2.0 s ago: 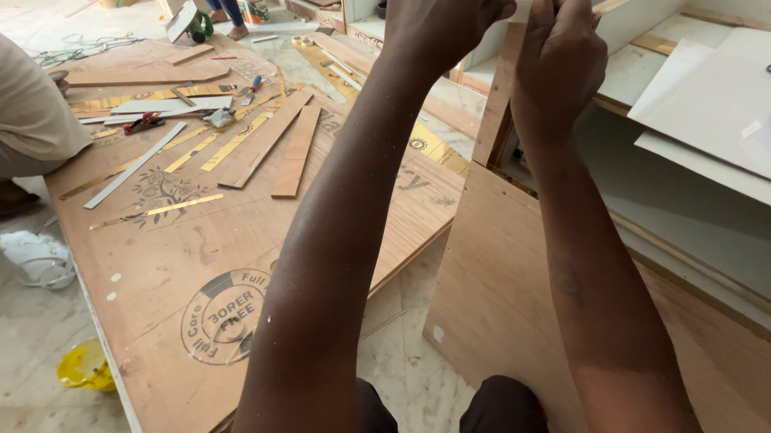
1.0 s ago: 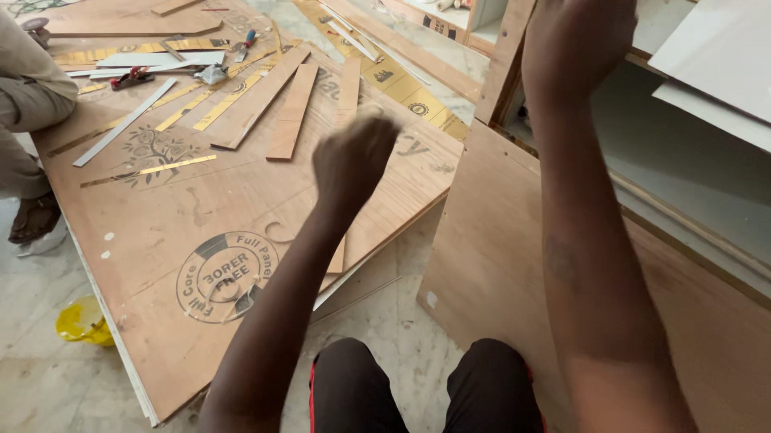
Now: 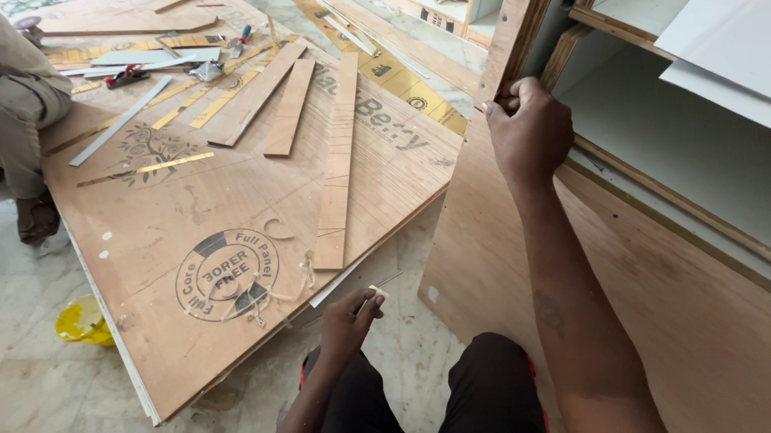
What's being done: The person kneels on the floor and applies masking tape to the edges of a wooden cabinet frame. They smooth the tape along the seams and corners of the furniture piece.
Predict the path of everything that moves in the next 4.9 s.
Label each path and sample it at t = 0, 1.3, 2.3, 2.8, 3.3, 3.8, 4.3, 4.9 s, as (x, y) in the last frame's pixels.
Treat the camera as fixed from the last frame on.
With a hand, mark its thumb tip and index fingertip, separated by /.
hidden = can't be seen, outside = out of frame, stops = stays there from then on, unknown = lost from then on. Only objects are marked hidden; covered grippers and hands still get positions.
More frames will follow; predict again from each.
roll of cream masking tape: (370, 298) (422, 253) (430, 253) (428, 207) (442, 186) (456, 125) (406, 114) (414, 103)
left hand: (380, 297)/(379, 295) (430, 250)/(431, 249) (441, 252)/(439, 253) (442, 203)/(440, 194) (460, 187)/(451, 168) (487, 124)/(479, 115) (479, 99)/(474, 99) (484, 99)/(483, 98)
right hand: (488, 104)/(505, 98) (525, 104)/(515, 84) (532, 97)/(521, 78) (527, 100)/(535, 73) (461, 169)/(471, 163) (527, 97)/(538, 105) (510, 85)/(519, 90) (516, 82)/(525, 90)

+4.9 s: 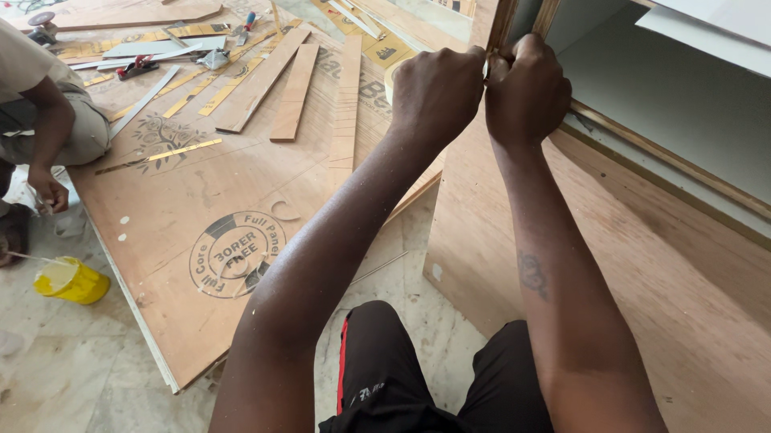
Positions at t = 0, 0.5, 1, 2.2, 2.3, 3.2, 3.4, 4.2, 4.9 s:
roll of cream masking tape: (399, 82) (396, 89) (392, 94) hidden hidden hidden hidden (411, 105) (454, 102)
left hand: (468, 73)/(467, 72) (465, 76)/(460, 78) (466, 71)/(456, 77) (468, 55)/(461, 56) (469, 53)/(460, 57) (466, 55)/(457, 59) (464, 59)/(452, 65) (427, 101)/(427, 81) (474, 110)/(466, 77)
right hand: (500, 54)/(510, 62) (501, 54)/(516, 59) (504, 63)/(499, 61) (483, 55)/(510, 60) (481, 54)/(510, 61) (477, 52)/(505, 61) (478, 53)/(505, 59) (482, 67)/(498, 58) (471, 85)/(476, 65)

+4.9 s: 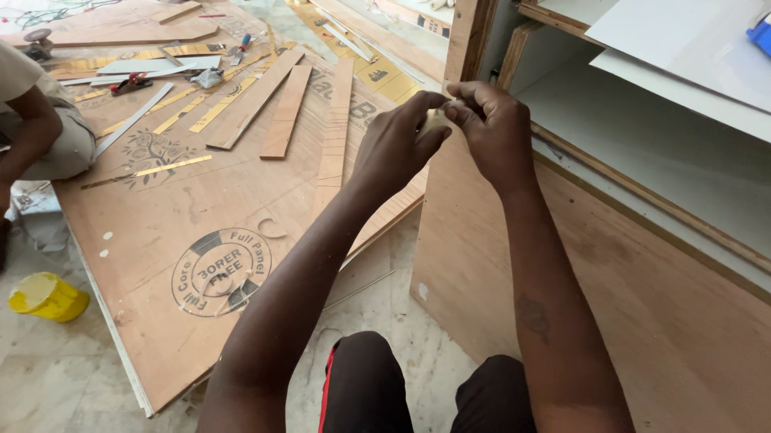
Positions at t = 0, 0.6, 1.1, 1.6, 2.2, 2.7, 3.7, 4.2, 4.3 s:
roll of cream masking tape: (430, 121) (446, 112) (409, 91) (369, 68) (377, 76) (384, 56) hidden hidden hidden
left hand: (449, 130)/(441, 99) (465, 113)/(462, 93) (466, 47)/(452, 47) (454, 34)/(442, 39) (450, 52)/(442, 48) (452, 52)/(443, 50) (450, 41)/(437, 43) (437, 42)/(425, 45) (434, 38)/(421, 44)
right hand: (446, 106)/(452, 88) (493, 83)/(489, 84) (501, 55)/(511, 39) (504, 73)/(529, 43) (490, 73)/(480, 60) (479, 64)/(474, 38) (475, 76)/(476, 42) (468, 51)/(471, 53) (461, 43)/(469, 57)

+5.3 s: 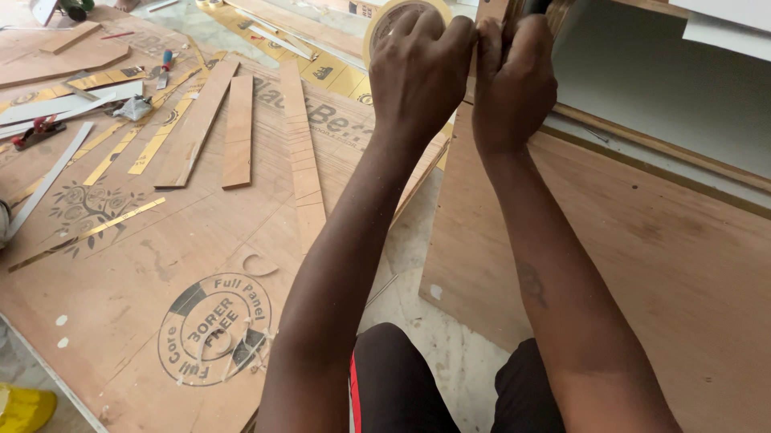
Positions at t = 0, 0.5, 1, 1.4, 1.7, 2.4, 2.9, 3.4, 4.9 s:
roll of cream masking tape: (405, 34) (384, 72) (444, 91) (496, 112) (501, 100) (467, 62) hidden hidden hidden
left hand: (464, 32)/(454, 43) (436, 64)/(425, 76) (467, 66)/(464, 29) (511, 132)/(479, 19) (525, 131)/(500, 20) (504, 63)/(492, 42) outside outside outside
right hand: (488, 18)/(509, 42) (481, 24)/(515, 32) (529, 39)/(529, 34) (512, 84)/(517, 65) (529, 91)/(523, 75) (559, 39)/(561, 41) (575, 34)/outside (566, 11)/(568, 8) outside

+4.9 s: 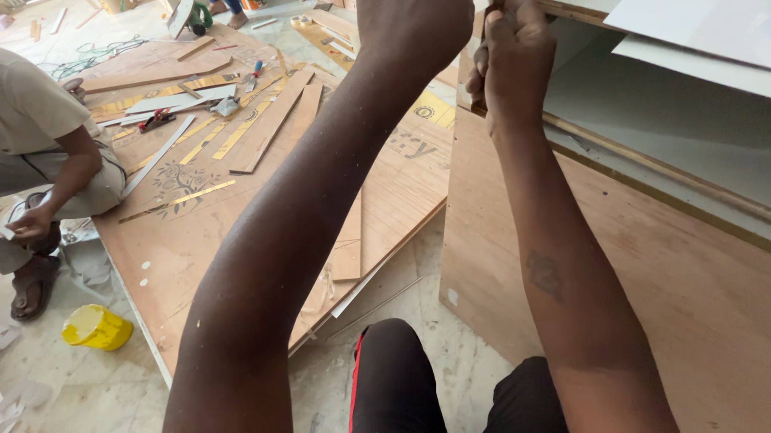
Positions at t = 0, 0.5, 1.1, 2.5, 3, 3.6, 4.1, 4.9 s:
roll of cream masking tape: hidden hidden hidden (377, 109) (362, 250) (363, 269) (404, 127) (431, 77)
right hand: (494, 13)/(478, 5) outside/(506, 4) outside outside (490, 1)/(500, 12) (470, 70)/(501, 55) (458, 90)/(499, 62) (501, 93)/(499, 72)

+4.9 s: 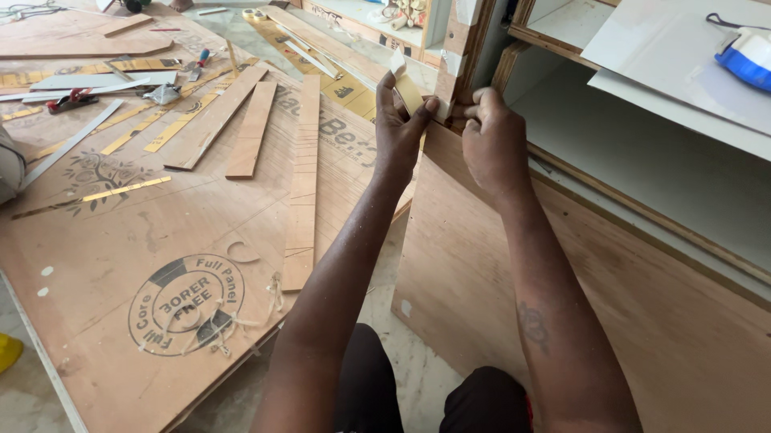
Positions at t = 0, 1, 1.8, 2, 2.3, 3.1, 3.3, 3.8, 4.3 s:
roll of cream masking tape: (407, 94) (425, 65) (437, 28) (437, 27) (437, 32) outside outside hidden hidden
left hand: (432, 102)/(400, 70) (449, 56)/(425, 36) (469, 16)/(442, 8) (469, 11)/(447, 3) (468, 16)/(444, 9) outside outside outside unknown
right hand: (472, 117)/(471, 97) (462, 123)/(473, 58) (463, 118)/(495, 46) (467, 103)/(502, 30) (462, 91)/(485, 24) (513, 14)/outside (502, 20)/outside (515, 19)/outside (491, 86)/(518, 39)

